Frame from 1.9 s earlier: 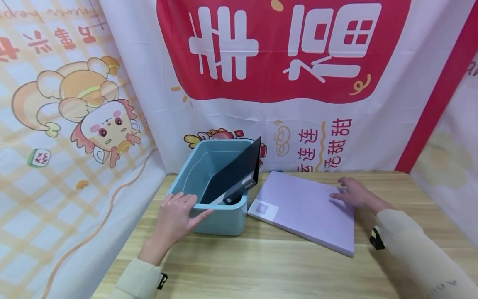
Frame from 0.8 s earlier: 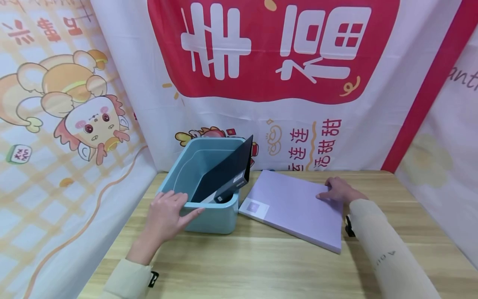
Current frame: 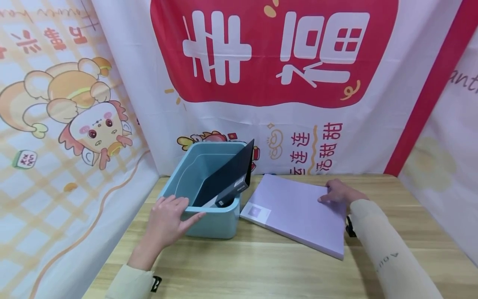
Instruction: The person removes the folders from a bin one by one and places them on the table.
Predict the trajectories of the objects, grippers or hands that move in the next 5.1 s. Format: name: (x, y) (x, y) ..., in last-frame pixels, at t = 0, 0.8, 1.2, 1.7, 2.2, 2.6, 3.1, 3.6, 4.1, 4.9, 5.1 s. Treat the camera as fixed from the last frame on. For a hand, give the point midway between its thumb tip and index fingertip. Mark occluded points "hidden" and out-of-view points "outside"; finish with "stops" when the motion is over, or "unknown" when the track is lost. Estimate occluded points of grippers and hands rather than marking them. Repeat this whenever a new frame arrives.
purple folder: (297, 209) (297, 211) (298, 212) (303, 214) (305, 218) (306, 218) (309, 217) (309, 218) (307, 214) (302, 207) (301, 205)
right hand: (318, 195) (318, 195) (320, 197) (323, 197) (325, 196) (325, 194) (330, 193) (336, 196) (336, 194) (330, 192) (329, 191)

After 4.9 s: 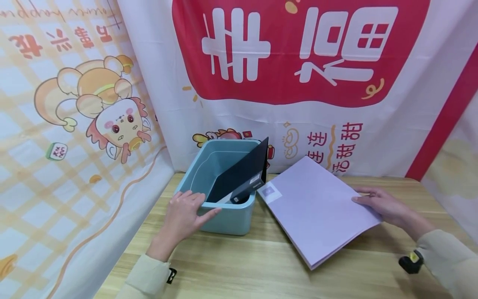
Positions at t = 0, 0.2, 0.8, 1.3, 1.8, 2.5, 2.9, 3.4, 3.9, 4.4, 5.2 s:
purple folder: (317, 208) (317, 205) (313, 202) (307, 203) (304, 206) (298, 207) (298, 207) (297, 211) (295, 212) stops
right hand: (348, 194) (347, 193) (344, 193) (339, 196) (335, 204) (328, 213) (328, 215) (328, 221) (327, 226) (326, 229) (325, 230)

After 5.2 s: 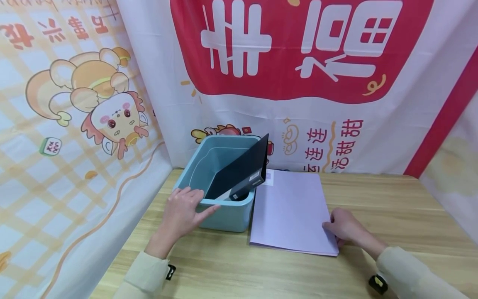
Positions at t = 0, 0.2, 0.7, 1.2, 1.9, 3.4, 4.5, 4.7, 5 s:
right hand: (324, 227) (323, 227) (323, 228) (321, 225) (308, 197) (286, 165) (275, 152) (274, 149) (271, 148)

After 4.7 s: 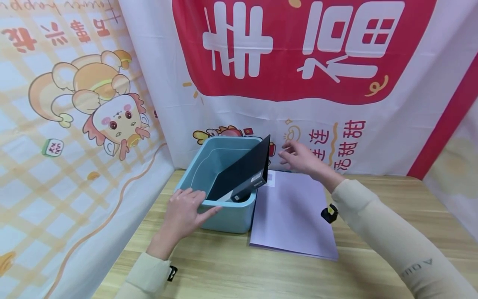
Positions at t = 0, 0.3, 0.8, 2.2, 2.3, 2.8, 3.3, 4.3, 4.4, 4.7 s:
black folder: (243, 173) (243, 173) (243, 173) (243, 173) (242, 173) (240, 170) (241, 169) (242, 165) stops
right hand: (276, 150) (273, 149) (264, 151) (258, 153) (259, 154) (258, 154) (259, 153) (265, 148) stops

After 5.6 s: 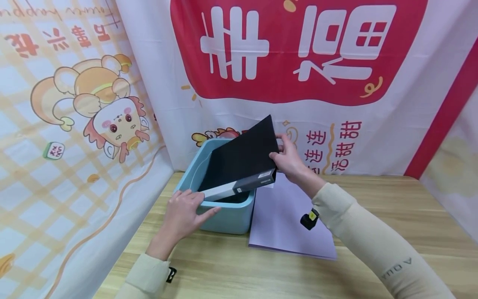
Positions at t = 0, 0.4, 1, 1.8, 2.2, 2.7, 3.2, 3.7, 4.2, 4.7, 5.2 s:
black folder: (241, 160) (242, 158) (242, 157) (245, 155) (246, 154) (251, 153) (260, 153) (263, 152) (269, 152) (277, 152) (284, 151)
right hand: (268, 144) (269, 142) (273, 143) (278, 145) (280, 144) (287, 144) (295, 143) (299, 143) (306, 145) (316, 145) (323, 144)

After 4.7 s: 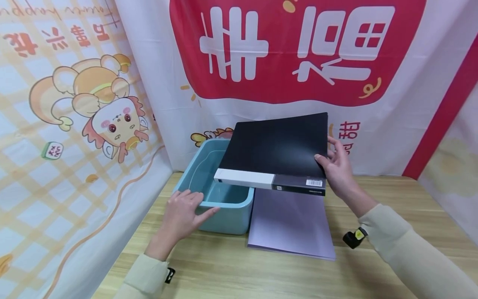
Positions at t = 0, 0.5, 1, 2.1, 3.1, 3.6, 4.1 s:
black folder: (276, 152) (283, 152) (294, 150) (316, 148) (337, 152) (347, 158) (357, 165)
right hand: (315, 145) (322, 144) (334, 141) (363, 139) (385, 144) (394, 151) (403, 160)

